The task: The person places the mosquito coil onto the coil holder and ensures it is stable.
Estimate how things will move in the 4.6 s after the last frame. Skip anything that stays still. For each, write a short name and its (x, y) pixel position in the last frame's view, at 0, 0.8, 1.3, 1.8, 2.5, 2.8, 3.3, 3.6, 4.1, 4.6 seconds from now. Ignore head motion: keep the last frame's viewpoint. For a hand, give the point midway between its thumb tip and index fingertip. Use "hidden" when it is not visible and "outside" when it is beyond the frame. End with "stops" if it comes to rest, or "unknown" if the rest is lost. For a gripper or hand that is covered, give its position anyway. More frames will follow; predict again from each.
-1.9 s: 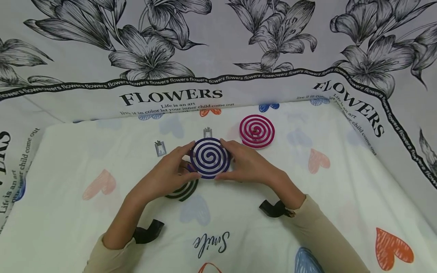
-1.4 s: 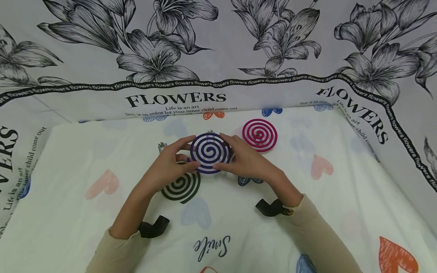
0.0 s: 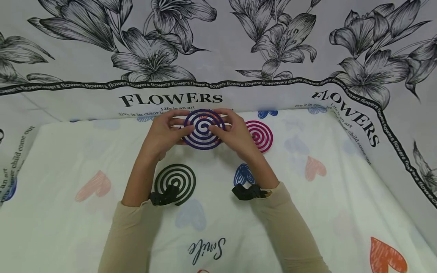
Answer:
left hand: (186, 120) (190, 121) (191, 121) (189, 120) (191, 119) (190, 119) (191, 120) (192, 121) (192, 126) (192, 128)

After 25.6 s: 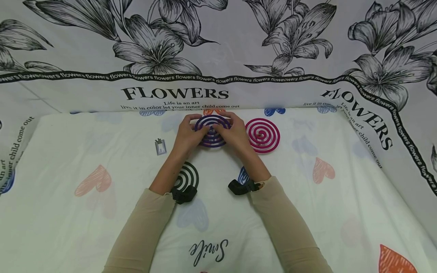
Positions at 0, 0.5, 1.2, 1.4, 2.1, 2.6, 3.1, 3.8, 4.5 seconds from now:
left hand: (200, 121) (200, 122) (199, 122) (199, 122) (197, 121) (193, 117) (192, 114) (187, 118) (180, 130)
right hand: (212, 118) (212, 119) (211, 120) (212, 120) (213, 117) (215, 114) (215, 113) (208, 114) (197, 123)

